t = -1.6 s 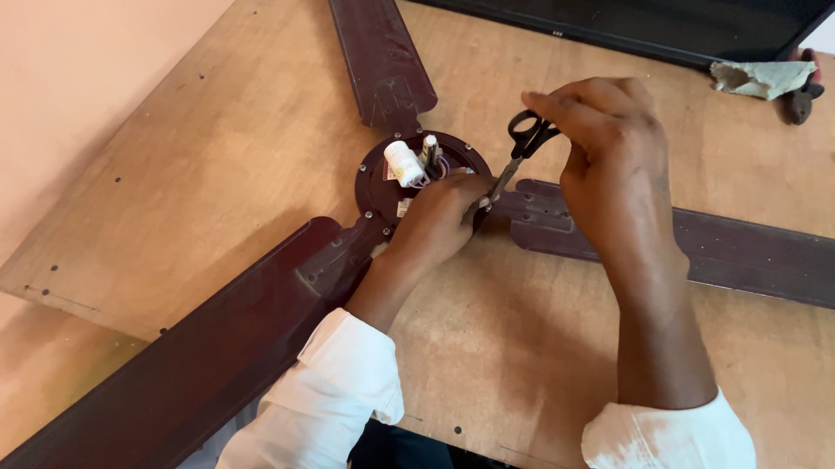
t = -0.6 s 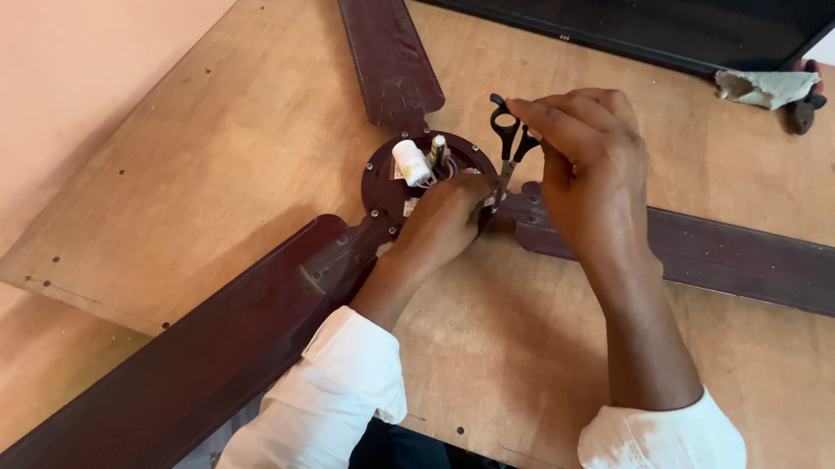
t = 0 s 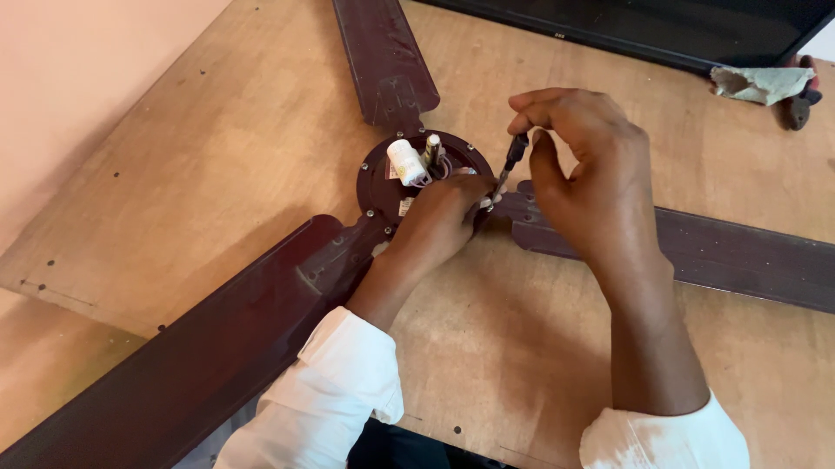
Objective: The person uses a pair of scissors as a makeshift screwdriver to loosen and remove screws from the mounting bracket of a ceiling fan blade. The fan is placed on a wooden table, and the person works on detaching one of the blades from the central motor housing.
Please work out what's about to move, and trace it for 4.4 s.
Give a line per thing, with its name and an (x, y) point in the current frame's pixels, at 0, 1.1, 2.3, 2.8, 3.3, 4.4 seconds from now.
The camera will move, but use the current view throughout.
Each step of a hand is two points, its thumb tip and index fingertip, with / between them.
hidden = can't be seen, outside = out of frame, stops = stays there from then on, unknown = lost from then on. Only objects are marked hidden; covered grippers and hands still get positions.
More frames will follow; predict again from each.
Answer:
right hand: (543, 133)/(521, 125) (568, 118)/(549, 125) (514, 123)/(513, 104) (575, 140)/(529, 117) (533, 131)/(532, 106) (512, 144)/(531, 119)

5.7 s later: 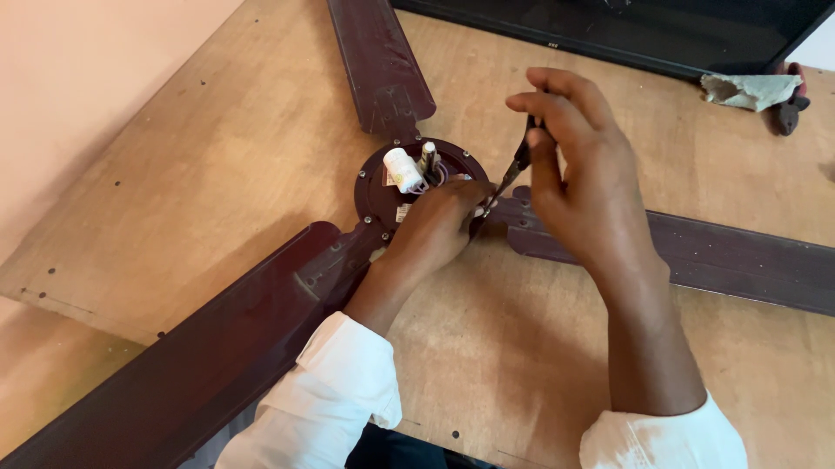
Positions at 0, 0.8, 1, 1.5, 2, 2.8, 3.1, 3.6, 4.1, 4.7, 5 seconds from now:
black-handled scissors: (521, 158) (518, 152) (510, 161) (504, 161) (513, 148) (509, 170) (524, 150) (522, 151) (524, 155) (568, 146) (588, 151)
left hand: (463, 216)/(493, 191) (469, 218)/(494, 193) (467, 215)/(493, 190) (469, 214)/(495, 175) (471, 215)/(495, 178) (470, 216)/(496, 178) (471, 215)/(499, 176) (469, 214)/(499, 177) (471, 217)/(497, 179) (486, 223)/(507, 198) (507, 268)/(518, 257)
right hand: (539, 131)/(518, 101) (515, 124)/(526, 105) (540, 131)/(533, 102) (538, 148)/(508, 115) (507, 163)/(508, 103) (550, 165)/(524, 156) (510, 130)/(535, 111) (552, 126)/(541, 85) (531, 134)/(533, 108) (578, 111)/(621, 89) (597, 109)/(646, 84)

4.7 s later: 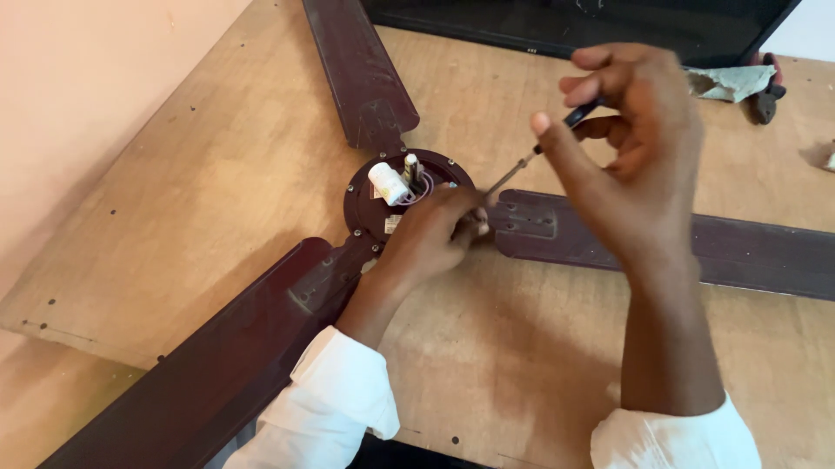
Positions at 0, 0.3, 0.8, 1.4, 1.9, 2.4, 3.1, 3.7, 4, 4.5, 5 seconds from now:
black-handled scissors: (539, 147) (556, 152) (538, 150) (527, 151) (529, 148) (511, 150) (496, 151) (494, 154) (493, 153) (495, 148) (496, 143)
left hand: (472, 227)/(490, 201) (495, 269)/(505, 257) (504, 353)/(512, 344) (506, 277)/(510, 269) (467, 195)/(473, 172) (462, 208)/(494, 165) (473, 187)/(486, 165) (471, 194)/(490, 167) (492, 189)/(491, 170) (491, 179)/(491, 161) (487, 177)/(489, 155)
right hand: (545, 114)/(583, 91) (561, 111)/(604, 85) (518, 139)/(549, 117) (532, 128)/(566, 103) (532, 112)/(551, 91) (522, 124)/(525, 98) (514, 127)/(507, 110) (510, 127)/(515, 111) (504, 130)/(510, 117) (507, 124)/(511, 104) (498, 130)/(511, 104)

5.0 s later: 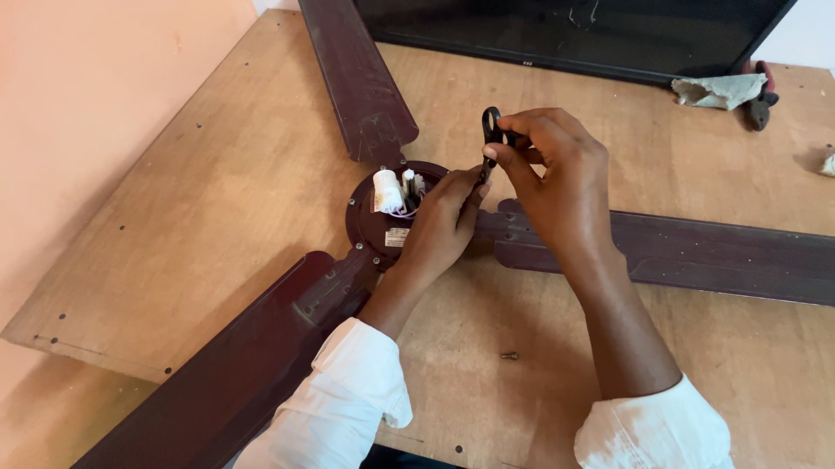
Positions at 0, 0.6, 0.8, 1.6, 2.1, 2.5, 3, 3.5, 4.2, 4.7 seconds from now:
left hand: (483, 188)/(484, 168) (480, 192)/(485, 168) (479, 195)/(486, 173) (476, 199)/(486, 171) (481, 193)/(483, 175) (481, 197)/(485, 177) (476, 205)/(484, 181) (466, 212)/(483, 183) stops

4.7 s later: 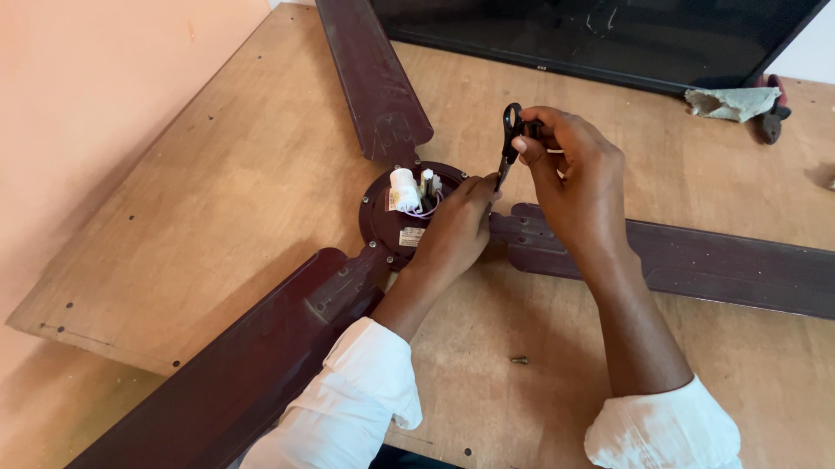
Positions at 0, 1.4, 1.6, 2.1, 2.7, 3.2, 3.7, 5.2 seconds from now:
black-handled scissors: (508, 155) (512, 154) (508, 153) (507, 159) (505, 167) (502, 172) (507, 162) (509, 157)
right hand: (517, 140)/(529, 113) (520, 136)/(531, 110) (522, 136)/(530, 113) (529, 133)/(531, 114) (537, 139)/(527, 124) (539, 153)/(517, 145) (536, 143)/(530, 107) (520, 142)/(529, 116)

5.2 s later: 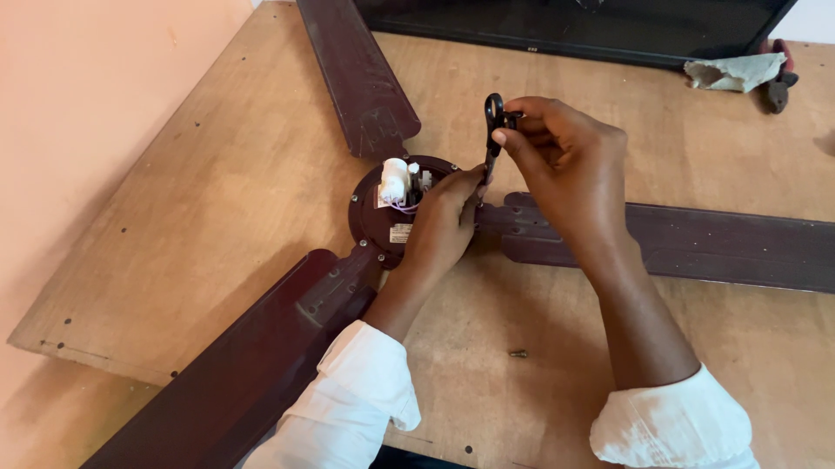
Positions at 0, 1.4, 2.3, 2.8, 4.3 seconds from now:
left hand: (474, 193)/(486, 168) (475, 198)/(481, 177) (477, 200)/(484, 187) stops
right hand: (502, 132)/(509, 104) (500, 130)/(503, 101) (521, 132)/(509, 117) (538, 139)/(513, 133) (498, 145)/(500, 107)

